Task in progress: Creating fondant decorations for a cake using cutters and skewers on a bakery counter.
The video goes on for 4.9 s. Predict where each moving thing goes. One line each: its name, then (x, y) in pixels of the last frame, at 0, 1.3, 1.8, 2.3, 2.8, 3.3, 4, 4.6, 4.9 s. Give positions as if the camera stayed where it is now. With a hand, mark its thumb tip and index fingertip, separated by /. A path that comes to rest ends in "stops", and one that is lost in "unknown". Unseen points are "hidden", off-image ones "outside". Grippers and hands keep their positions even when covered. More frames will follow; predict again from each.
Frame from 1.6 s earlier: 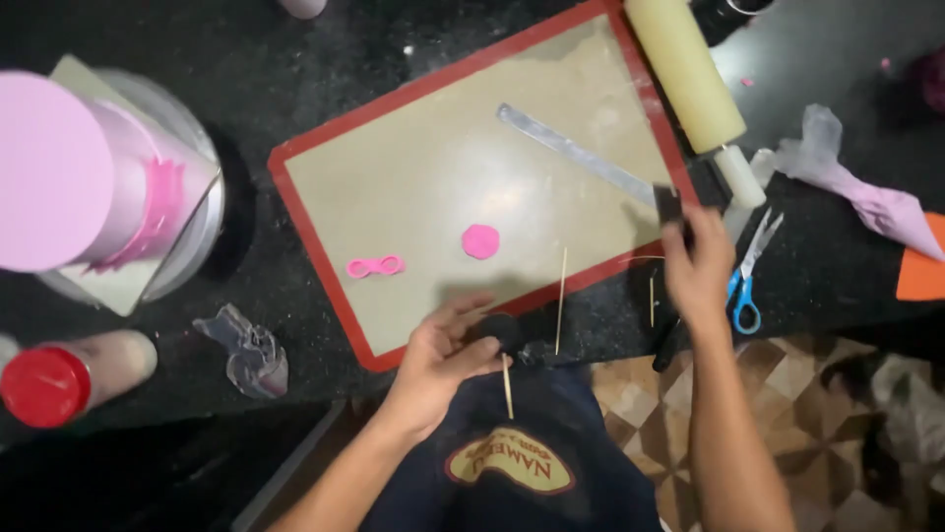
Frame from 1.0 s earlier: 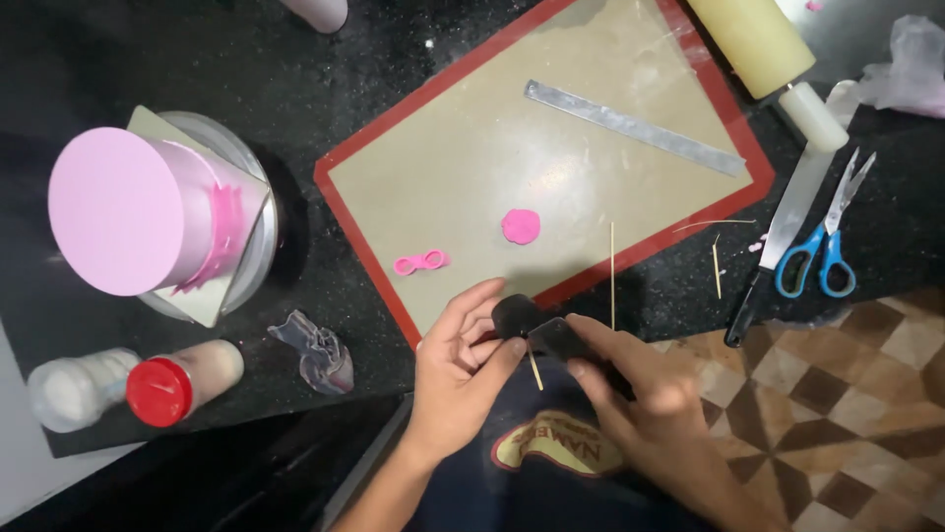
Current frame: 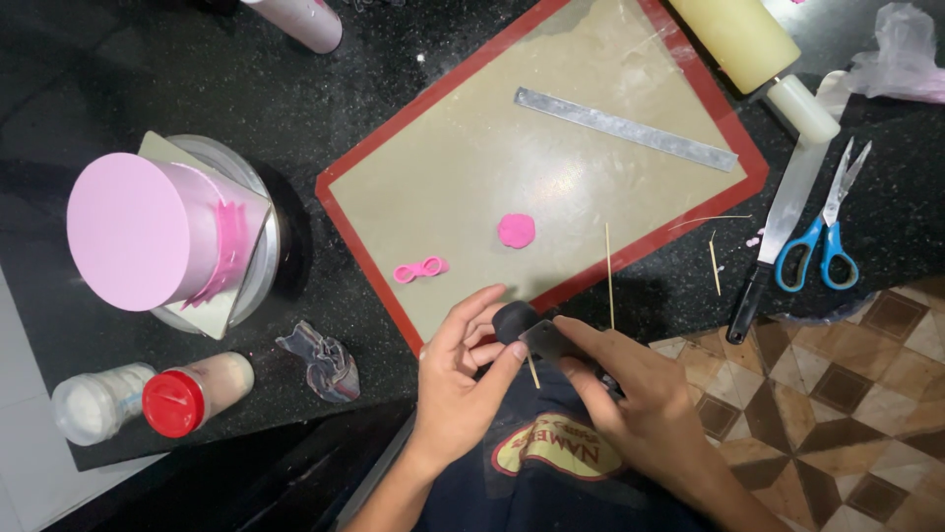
round black and blue fondant piece on a skewer: (515, 322) (524, 323) (515, 313) (509, 309) (505, 304) (519, 301) (504, 288) stops
mini cleaver with black handle: (561, 347) (565, 349) (646, 291) (667, 268) (669, 230) stops
left hand: (521, 347)/(504, 286) (530, 349)/(515, 283) (514, 338)/(502, 275) (508, 334)/(499, 274) (506, 331)/(497, 271) (508, 327)/(511, 269) (467, 289)/(494, 260) (457, 289)/(492, 261) (458, 286)/(499, 260)
right hand: (565, 367)/(565, 320) (577, 367)/(569, 318) (646, 303)/(652, 258) (668, 270)/(678, 239) (674, 233)/(680, 205) (544, 340)/(529, 307) (584, 473)/(591, 466) (519, 430)/(493, 371) (509, 416)/(485, 349)

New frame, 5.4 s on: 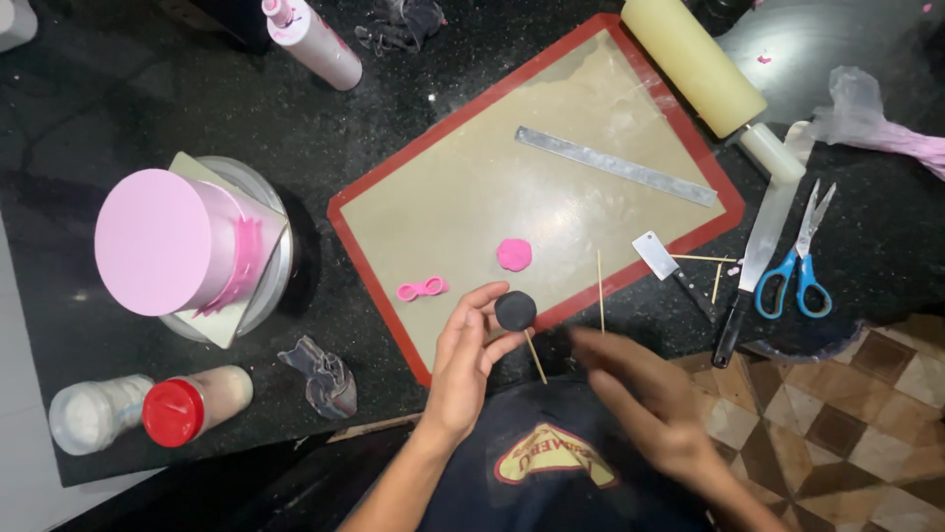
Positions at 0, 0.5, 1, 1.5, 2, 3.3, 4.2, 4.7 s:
round black and blue fondant piece on a skewer: (514, 310) (576, 308) (539, 403) outside outside outside outside outside
left hand: (473, 309)/(507, 286) (552, 338)/(544, 304) (530, 453)/(527, 440) outside outside outside outside outside
right hand: (599, 384)/(585, 342) (617, 295)/(561, 281) (563, 378)/(512, 372) outside outside outside outside outside

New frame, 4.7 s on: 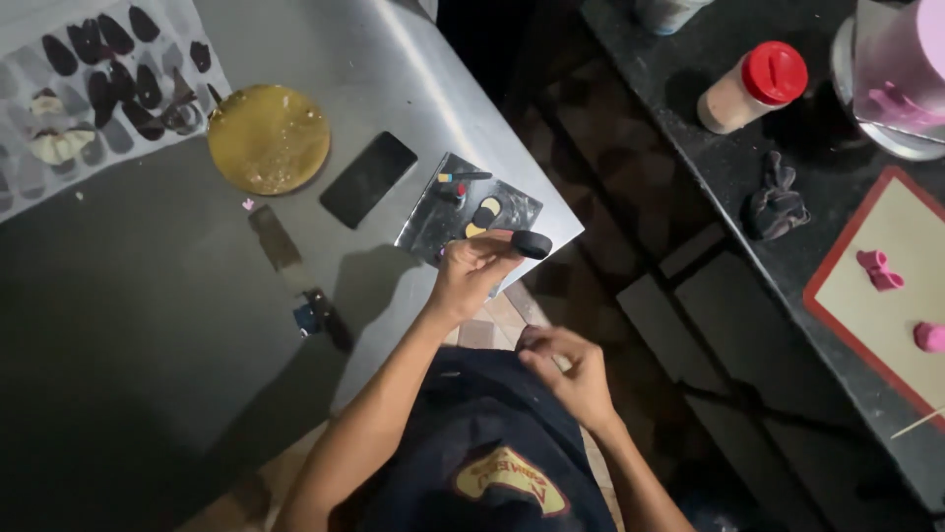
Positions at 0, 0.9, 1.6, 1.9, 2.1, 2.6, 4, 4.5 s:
round black and blue fondant piece on a skewer: (532, 244) (536, 235) (547, 248) (549, 251) (550, 249) (552, 252) (566, 240) (569, 251)
left hand: (519, 259)/(526, 247) (521, 256)/(531, 254) (523, 264)/(538, 254) (514, 268)/(537, 255) (508, 272)/(536, 256) (521, 272)/(542, 262) (532, 267)/(549, 253) (529, 276)/(554, 260)
right hand: (525, 356)/(529, 354) (544, 247)/(552, 222) (545, 253)/(541, 229) (543, 253)/(542, 235) (545, 255)/(543, 231) (553, 259)/(554, 229) (562, 256)/(574, 214) (561, 259)/(567, 228)

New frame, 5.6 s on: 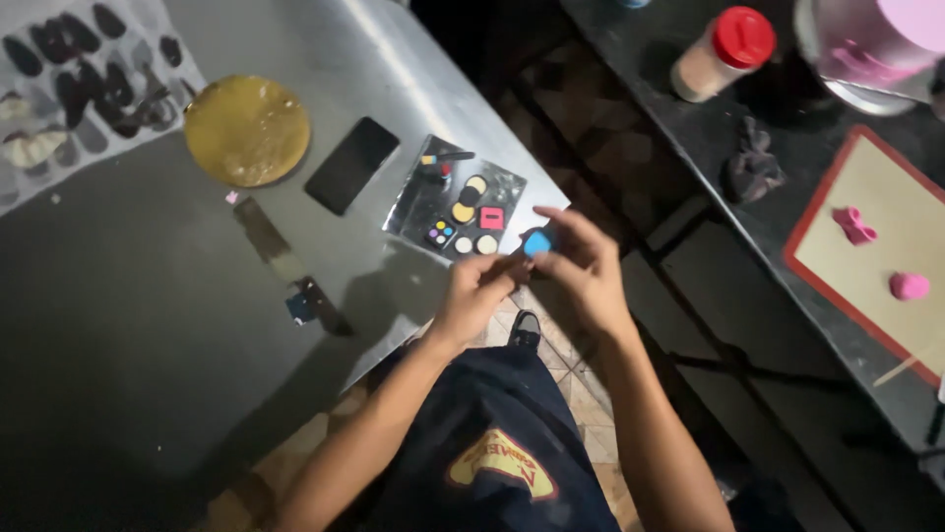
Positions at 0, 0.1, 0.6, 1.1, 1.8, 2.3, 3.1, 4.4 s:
round black and blue fondant piece on a skewer: (537, 244) (505, 262) (430, 215) (425, 210) (428, 206) (430, 207) (435, 210) (434, 214)
left hand: (517, 273)/(527, 265) (490, 288)/(497, 285) (428, 223)/(428, 226) (419, 232)/(412, 220) (444, 213)/(437, 210) (445, 210)/(440, 205) (447, 219)/(439, 198) (460, 272)/(454, 261)
right hand: (538, 257)/(538, 212) (516, 272)/(511, 231) (517, 325)/(511, 310) (536, 353)/(530, 339) (540, 367)/(536, 352) (543, 367)/(540, 352) (544, 365)/(541, 350) (520, 343)/(517, 322)

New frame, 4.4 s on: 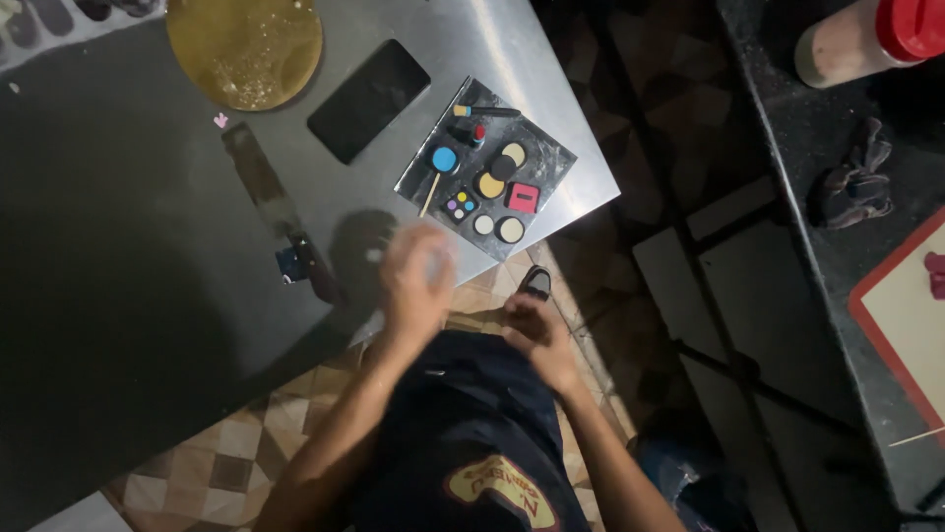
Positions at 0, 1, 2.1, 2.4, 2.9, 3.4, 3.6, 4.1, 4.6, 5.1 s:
square pink and black fondant palette lid: (523, 198) (523, 198) (518, 200) (521, 205) (519, 204) (523, 203) (532, 196) (505, 176) (466, 193) (466, 196)
left hand: (452, 258)/(446, 245) (555, 352)/(545, 327) (522, 255)/(493, 232) (521, 254)/(493, 232) (511, 256)/(482, 237) (487, 217)/(441, 211) (481, 215)/(437, 208) (472, 222)/(432, 205) (477, 232)/(431, 210) (476, 232)/(426, 210)
right hand: (511, 331)/(514, 306) (691, 212)/(686, 192) (524, 222)/(522, 189) (527, 225)/(526, 195) (529, 223)/(513, 192) (527, 221)/(516, 194) (533, 216)/(525, 187) (502, 196)/(490, 170) (457, 205)/(435, 191) (473, 214)/(434, 190)

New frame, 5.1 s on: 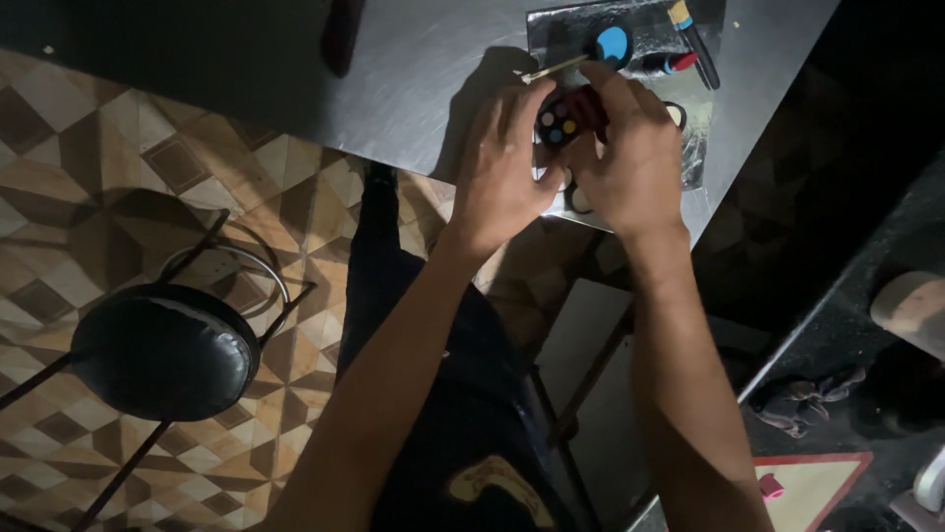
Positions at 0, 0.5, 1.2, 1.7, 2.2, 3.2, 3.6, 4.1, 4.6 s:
left hand: (561, 157)/(547, 78) (546, 156)/(538, 78) (538, 143)/(538, 82) (538, 144)/(537, 84) (539, 146)/(540, 87) (547, 149)/(547, 94) (544, 151)/(545, 97) (576, 159)/(556, 78) (575, 145)/(556, 76)

